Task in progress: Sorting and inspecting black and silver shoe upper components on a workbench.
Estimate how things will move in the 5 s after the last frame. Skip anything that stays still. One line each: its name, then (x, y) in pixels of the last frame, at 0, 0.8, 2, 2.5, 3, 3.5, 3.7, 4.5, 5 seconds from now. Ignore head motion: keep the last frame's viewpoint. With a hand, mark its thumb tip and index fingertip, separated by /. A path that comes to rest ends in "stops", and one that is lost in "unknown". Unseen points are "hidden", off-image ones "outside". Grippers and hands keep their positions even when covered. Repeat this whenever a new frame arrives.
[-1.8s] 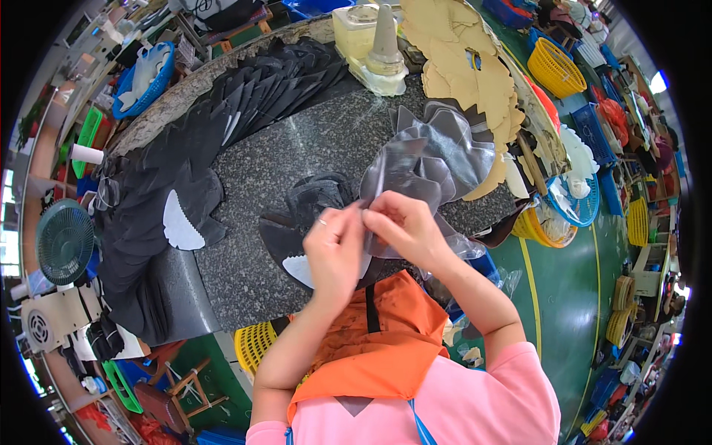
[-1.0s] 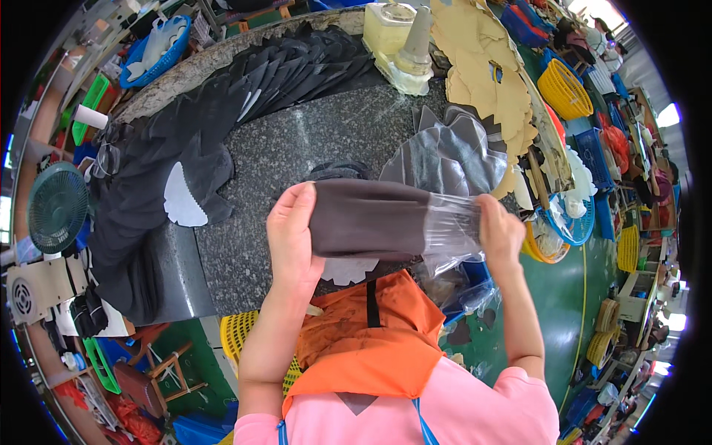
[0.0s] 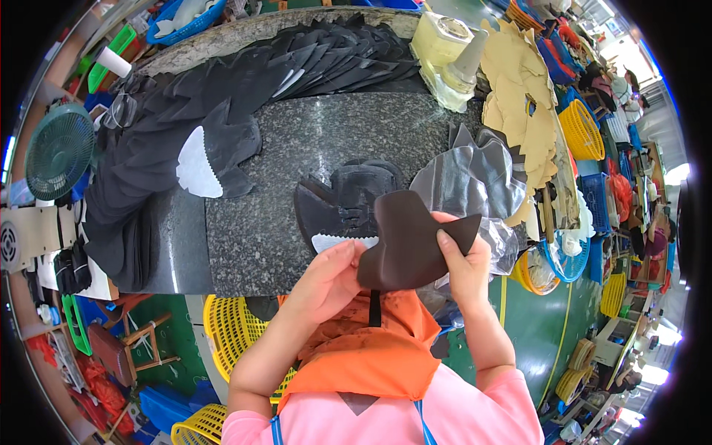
brown shoe lining piece: (414, 243) (358, 231) (353, 236) (353, 236) hidden hidden hidden hidden hidden
brown shoe lining piece: (458, 187) (458, 187) (459, 171) (442, 199) (419, 210) (420, 214) (398, 207) (401, 213) (371, 234)
black shoe upper with white toe: (214, 156) (214, 156) (206, 154) (213, 150) (339, 223) (350, 219) stops
clear plastic film: hidden hidden (461, 172) (443, 196) (429, 206) (428, 214) (403, 206) (411, 215) (457, 259)
left hand: (350, 244)/(372, 246) (308, 234)/(299, 233) (188, 199)/(191, 185) (178, 174)/(190, 151) (350, 272)/(361, 254) (372, 257)/(374, 247) (366, 255)/(367, 250) (385, 226)/(385, 220) (355, 212)/(362, 210)
right hand: (437, 235)/(432, 215) (397, 223)/(400, 204) (433, 207)/(433, 201) (451, 223)/(448, 221) (432, 232)/(428, 231) (389, 260)/(388, 255) (387, 250)/(381, 254) (399, 216)/(411, 191) (474, 262)/(474, 243)

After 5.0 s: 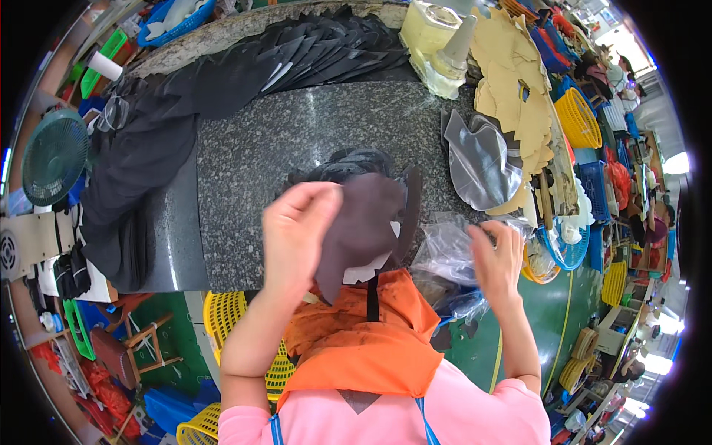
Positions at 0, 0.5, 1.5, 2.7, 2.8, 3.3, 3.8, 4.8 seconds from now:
brown shoe lining piece: (362, 222) (391, 252) (346, 217) (341, 224) (341, 224) (341, 224) hidden hidden
brown shoe lining piece: (481, 164) (481, 164) (481, 164) (481, 164) (481, 164) (481, 164) (482, 158) (424, 192)
black shoe upper with white toe: hidden hidden hidden hidden hidden (318, 192) (343, 211) (333, 198)
black shoe upper with white toe: hidden hidden hidden hidden hidden (226, 129) (212, 155) (212, 155)
clear plastic film: (454, 247) (480, 243) stops
clear plastic film: hidden hidden hidden hidden hidden hidden (483, 159) (428, 186)
left hand: (343, 199)/(351, 197) (304, 260)/(332, 234) (378, 274)/(380, 228) (225, 108)/(225, 105) (232, 108)/(234, 103) (176, 118)/(173, 104) (369, 288)/(377, 251) (382, 210)/(384, 205)
right hand: (471, 250)/(470, 230) (469, 251)/(414, 224) (395, 210)/(403, 211) (393, 232)/(393, 218) (392, 232)/(389, 221) (348, 235)/(344, 224) (471, 195)/(469, 190) (399, 218)/(394, 219)

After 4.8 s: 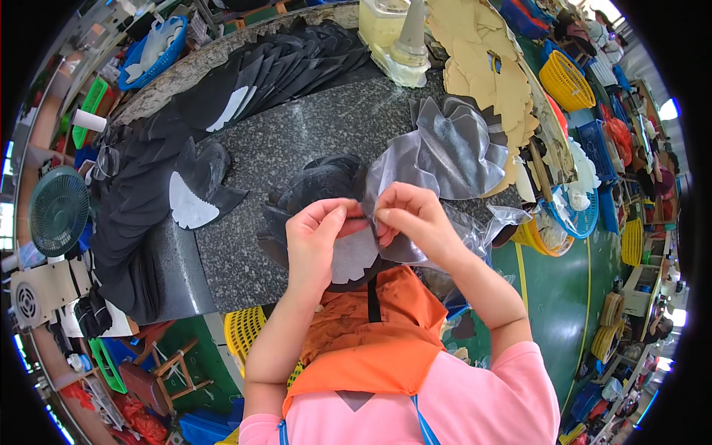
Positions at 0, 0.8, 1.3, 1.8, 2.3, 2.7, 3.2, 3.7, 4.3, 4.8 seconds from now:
brown shoe lining piece: (398, 189) (371, 218) (370, 207) (381, 253) (339, 234) (334, 228) (328, 231) hidden hidden hidden
brown shoe lining piece: (462, 150) (462, 150) (462, 150) (462, 150) (462, 150) (462, 150) (462, 150) (453, 143) (406, 198) (383, 194)
black shoe upper with white toe: (201, 187) (201, 187) (201, 187) (201, 187) (201, 187) (201, 187) (195, 189) (325, 227) (315, 211) (315, 211)
clear plastic film: (398, 184) (382, 212) (451, 228) stops
clear plastic film: hidden hidden hidden hidden hidden hidden hidden (448, 143) (408, 196) (382, 192)
left hand: (362, 214)/(364, 208) (333, 199)/(338, 192) (385, 251)/(390, 235) (319, 262)/(339, 248) (290, 235)/(279, 249) (358, 265)/(357, 236) (197, 225)/(188, 192) (362, 262)/(370, 237) (363, 237)/(360, 224) (346, 230)/(348, 220)
right hand: (378, 219)/(374, 221) (399, 193)/(402, 176) (435, 259)/(429, 243) (424, 254)/(405, 222) (376, 226)/(383, 218) (385, 214)/(395, 211) (439, 190)/(446, 178) (440, 184)/(443, 178) (378, 235)/(374, 230) (358, 236)/(368, 237)

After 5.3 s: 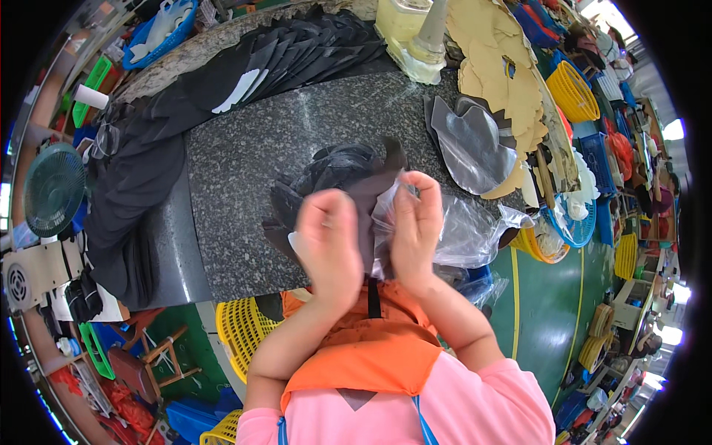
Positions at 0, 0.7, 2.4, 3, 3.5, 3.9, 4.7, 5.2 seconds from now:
brown shoe lining piece: (376, 206) (397, 247) (344, 214) (337, 210) (340, 222) stops
black shoe upper with white toe: hidden hidden hidden hidden hidden (282, 92) (279, 94) (302, 87)
black shoe upper with white toe: hidden hidden hidden hidden hidden (321, 108) (313, 93) (313, 93)
stack of black shoe uppers: hidden (282, 60) (282, 60) (282, 60) (287, 55) (318, 73) (312, 71) (312, 71)
clear plastic film: (387, 217) (477, 231) stops
left hand: (330, 200)/(334, 195) (330, 259)/(358, 239) (342, 298)/(372, 256) (348, 287)/(345, 279) (275, 99)/(245, 63) (313, 126)/(311, 92) (190, 106)/(183, 90) (278, 125)/(288, 112)
right hand: (404, 195)/(404, 182) (483, 244)/(417, 223) (411, 224)/(411, 209) (394, 261)/(383, 240) (390, 280)/(384, 255) (384, 269)/(380, 249) (384, 268)/(382, 254) (352, 168)/(348, 149)

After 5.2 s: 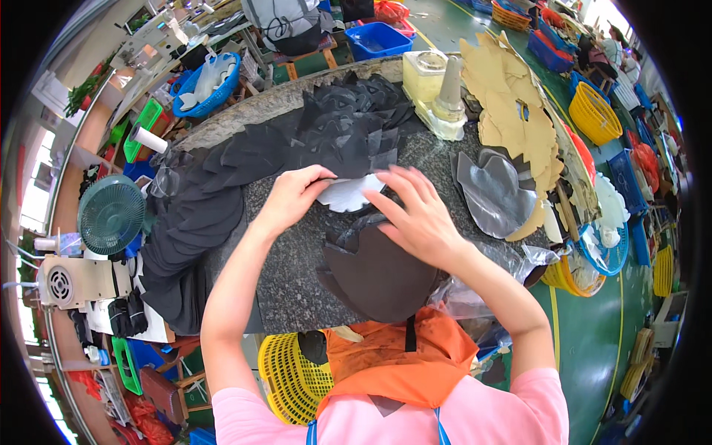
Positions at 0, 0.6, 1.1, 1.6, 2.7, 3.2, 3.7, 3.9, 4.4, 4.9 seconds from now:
brown shoe lining piece: (495, 197) (491, 190) (490, 186) (452, 245) (394, 253) (394, 275) (419, 288) (403, 288) (381, 278) (384, 267)
black shoe upper with white toe: (339, 150) (251, 198) (385, 268) (366, 252) (366, 252) (366, 252) (366, 252) (366, 252) hidden hidden
clear plastic film: hidden (492, 190) (490, 187) (454, 242) (428, 257) (471, 279) (486, 269) stops
left hand: (322, 186)/(329, 174) (203, 210)/(204, 189) (393, 321)/(409, 302) (408, 281)/(408, 264) (356, 237)/(363, 235) (387, 262)/(394, 261) (371, 276)/(392, 274) (353, 286)/(359, 280) (341, 259)/(332, 262) (391, 300)/(401, 265)
right hand: (385, 222)/(380, 206) (478, 233)/(474, 211) (493, 226)/(493, 222) (420, 271)/(417, 271) (449, 238)/(449, 227) (488, 285)/(487, 261) (454, 275)/(435, 269) (446, 278)/(438, 272) (418, 269)/(424, 264) (440, 248)/(448, 245)

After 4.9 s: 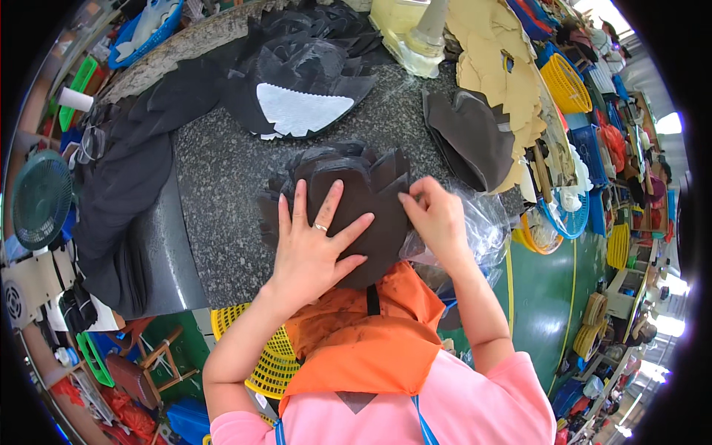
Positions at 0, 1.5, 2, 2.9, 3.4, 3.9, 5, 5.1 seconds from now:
brown shoe lining piece: hidden (514, 99) (466, 123) (400, 180) (382, 175) (367, 204) (337, 229) (336, 226)
black shoe upper with white toe: (307, 91) (334, 208) (330, 205) (320, 199) (320, 199) (320, 199) hidden hidden
clear plastic film: hidden (513, 99) (465, 123) (399, 176) (383, 170) (388, 193) (459, 223) (459, 223)
left hand: (352, 258)/(363, 217) (348, 285)/(361, 256) unknown
right hand: (408, 199)/(417, 195) (521, 136)/(527, 111) (463, 171)/(463, 166) (384, 216)/(381, 217) (359, 208)/(375, 219) (415, 174)/(418, 152) (386, 217)/(386, 208) (381, 212)/(382, 201)

